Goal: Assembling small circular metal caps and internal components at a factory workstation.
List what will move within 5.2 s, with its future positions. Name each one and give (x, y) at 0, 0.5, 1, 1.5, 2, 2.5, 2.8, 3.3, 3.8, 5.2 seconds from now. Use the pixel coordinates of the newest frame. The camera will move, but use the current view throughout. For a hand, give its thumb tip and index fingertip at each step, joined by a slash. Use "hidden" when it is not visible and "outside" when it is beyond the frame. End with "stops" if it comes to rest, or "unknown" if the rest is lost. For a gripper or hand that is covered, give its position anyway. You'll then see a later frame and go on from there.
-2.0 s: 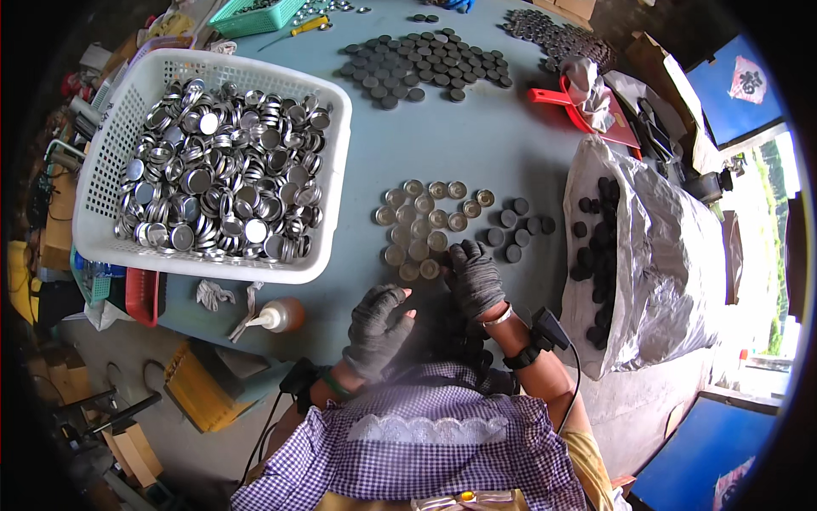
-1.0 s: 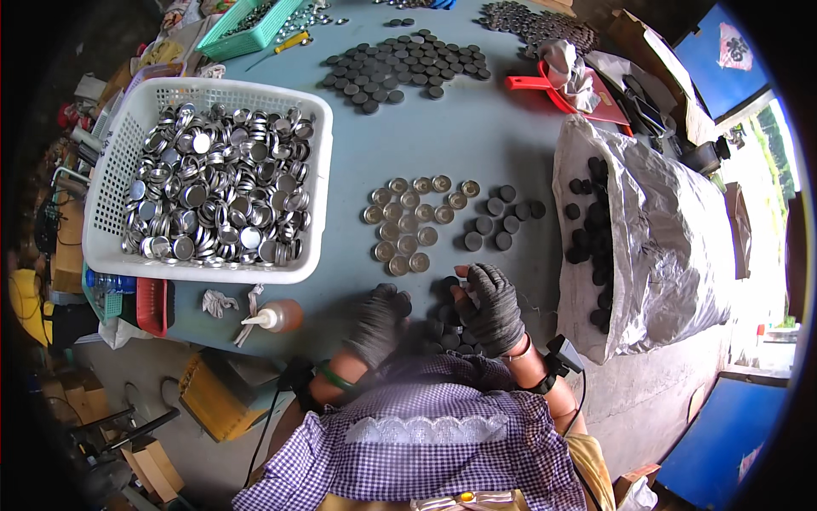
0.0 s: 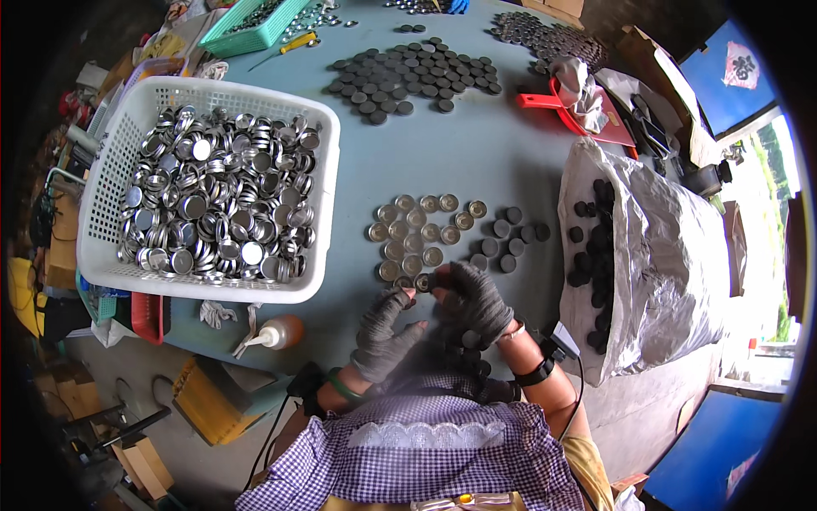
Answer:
black round disc: (426, 281) (475, 211) (504, 191) stops
black round disc: hidden hidden hidden (444, 302) (435, 307) (434, 306) (434, 307) (431, 321) (442, 317) (466, 223)
left hand: (421, 324)/(414, 296) (410, 322)/(405, 301) (433, 325)/(434, 304) (445, 322)/(450, 295) (436, 322)/(433, 294) (436, 322)/(431, 293) (435, 327)/(429, 298) (426, 329)/(427, 317) (435, 335)/(432, 309) (420, 322)/(414, 294)
right hand: (438, 292)/(436, 272) (479, 217)/(482, 206) (500, 200)/(501, 182) (477, 291)/(479, 267) (455, 308)/(451, 287) (449, 307)/(439, 292) (445, 316)/(444, 297) (446, 330)/(446, 321) (453, 313)/(439, 316) (469, 233)/(470, 217)

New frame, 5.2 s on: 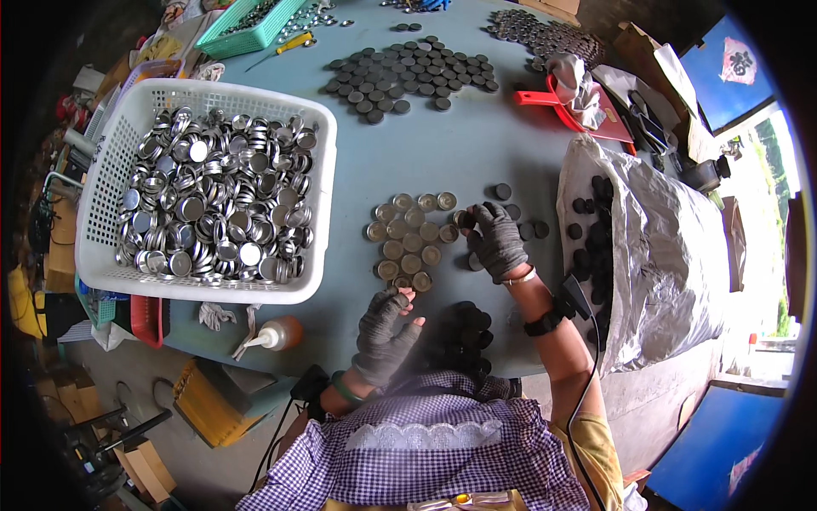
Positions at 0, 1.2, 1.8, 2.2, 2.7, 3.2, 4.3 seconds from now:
black round disc: (465, 220) (494, 207) stops
black round disc: hidden (448, 312) (441, 311) (456, 236) (480, 217) stops
black round disc: hidden hidden hidden hidden hidden (453, 307) (433, 299)
left hand: (419, 320)/(413, 292) (455, 331)/(450, 304) (438, 327)/(433, 298) (432, 314)/(423, 286) (458, 315)/(467, 295) (456, 316)/(459, 286) (433, 314)/(422, 279)
right hand: (467, 230)/(469, 213) (481, 304)/(478, 280) (454, 311)/(448, 297) (452, 249)/(457, 235) (476, 232)/(477, 213) (464, 300)/(461, 288) (446, 299)/(437, 288)

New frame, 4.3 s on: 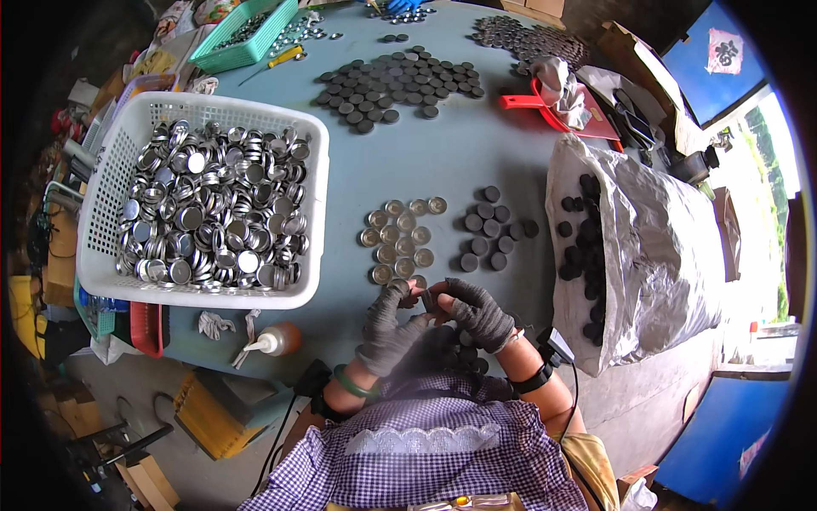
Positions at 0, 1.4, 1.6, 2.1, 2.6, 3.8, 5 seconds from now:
black round disc: (428, 301) (417, 324) (435, 321) (434, 311) (409, 327) (440, 208) (474, 194)
left hand: (428, 316)/(416, 281) (415, 329)/(415, 316) (428, 326)/(428, 313) (436, 331)/(426, 298) (416, 341)/(396, 315) (405, 313)/(391, 284) (475, 326)/(478, 318)
right hand: (440, 300)/(431, 291) (428, 330)/(428, 320) (437, 326)/(444, 315) (447, 301)/(435, 302) (430, 311)/(426, 292) (441, 216)/(444, 204) (509, 286)/(512, 270)

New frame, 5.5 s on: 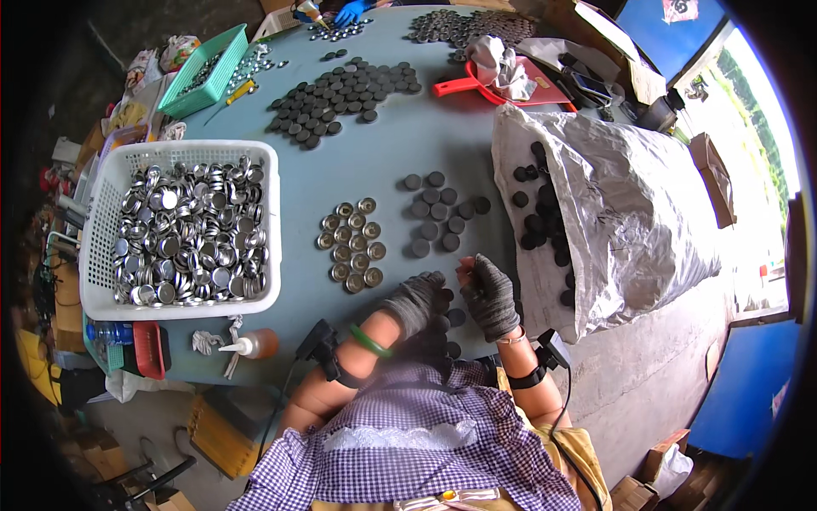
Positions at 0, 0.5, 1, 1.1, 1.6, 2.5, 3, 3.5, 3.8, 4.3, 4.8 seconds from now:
black round disc: hidden (404, 304) (393, 298) (386, 293) (374, 205) (395, 181) stops
black round disc: hidden hidden hidden hidden hidden hidden (411, 304) (389, 301) (375, 286) (383, 235) (396, 206)
left hand: (442, 307)/(440, 300) (405, 318)/(398, 291) (394, 313)/(385, 286) (389, 308)/(379, 280) (361, 306)/(350, 287) (450, 331)/(444, 310) (415, 318)/(398, 280) (392, 317)/(372, 281) (384, 306)/(361, 274) (366, 318)/(351, 297) (381, 347)/(378, 331)
right hand: (462, 274)/(463, 264) (430, 291)/(425, 260) (401, 299)/(397, 288) (392, 297)/(388, 286) (375, 211)/(376, 200) (434, 263)/(437, 246) (419, 302)/(406, 296) (407, 298)/(401, 286) (383, 289)/(381, 276) (384, 238)/(383, 226) (403, 259)/(403, 236)

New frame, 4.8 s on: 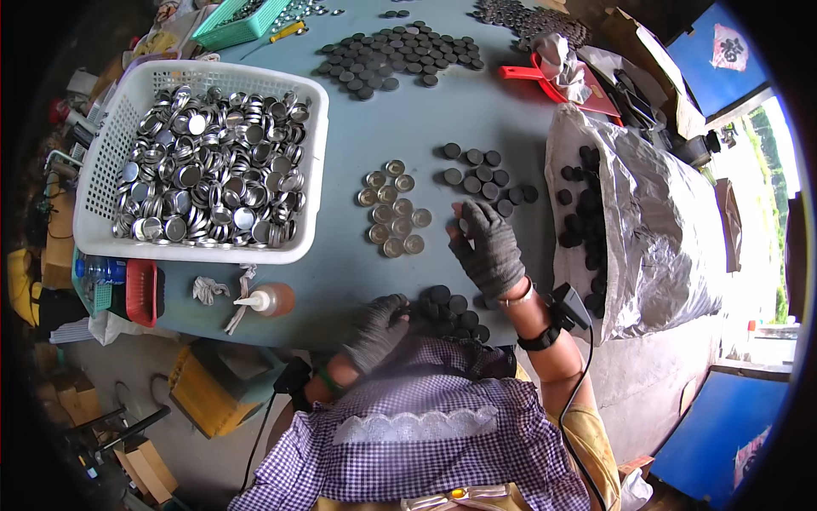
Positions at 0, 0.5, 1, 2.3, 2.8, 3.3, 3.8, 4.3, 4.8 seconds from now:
black round disc: hidden (391, 300) (408, 294) (457, 198) stops
black round disc: hidden hidden hidden (413, 291) (416, 289) (410, 280) (416, 239) (445, 223) (445, 223)
left hand: (408, 320)/(406, 302) (392, 315)/(396, 288) (406, 309)/(402, 282) (411, 302)/(414, 278) (415, 305)/(415, 281) (407, 299)/(402, 274) (403, 288)/(392, 264) (437, 302)/(449, 291) (426, 293)/(427, 268)
right hand: (455, 232)/(460, 208) (447, 295)/(449, 271) (433, 299)/(427, 273) (459, 234)/(464, 204) (444, 274)/(441, 247) (428, 286)/(423, 265) (421, 257)/(421, 241) (462, 244)/(467, 219) (449, 276)/(451, 239)

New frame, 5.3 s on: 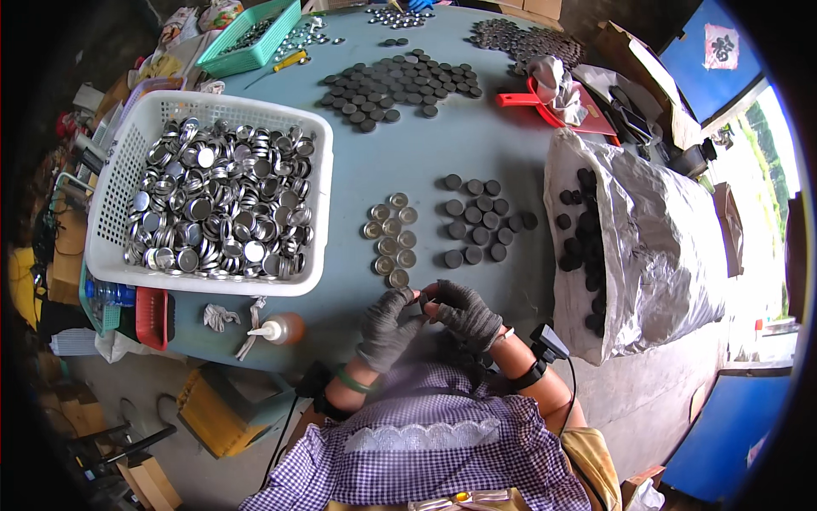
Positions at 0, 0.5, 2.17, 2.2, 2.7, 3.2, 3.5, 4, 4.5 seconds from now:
black round disc: (423, 301) (411, 259) hidden hidden hidden hidden hidden hidden hidden
black round disc: hidden hidden (433, 312) (433, 312) (421, 310) (406, 277) (429, 260) (434, 264) (434, 264)
left hand: (422, 315)/(415, 293) (409, 315)/(404, 297) (433, 329)/(426, 302) (434, 329)/(427, 302) (421, 322)/(412, 298) (396, 314)/(379, 288) (418, 330)/(414, 308) (427, 320)/(424, 308) (428, 329)/(429, 305)
right hand: (429, 307)/(426, 290) (411, 270)/(413, 251) (446, 313)/(435, 308) (446, 313)/(434, 307) (438, 312)/(434, 292) (405, 290)/(406, 274) (427, 279)/(424, 264) (467, 291)/(471, 267) (440, 313)/(444, 297)

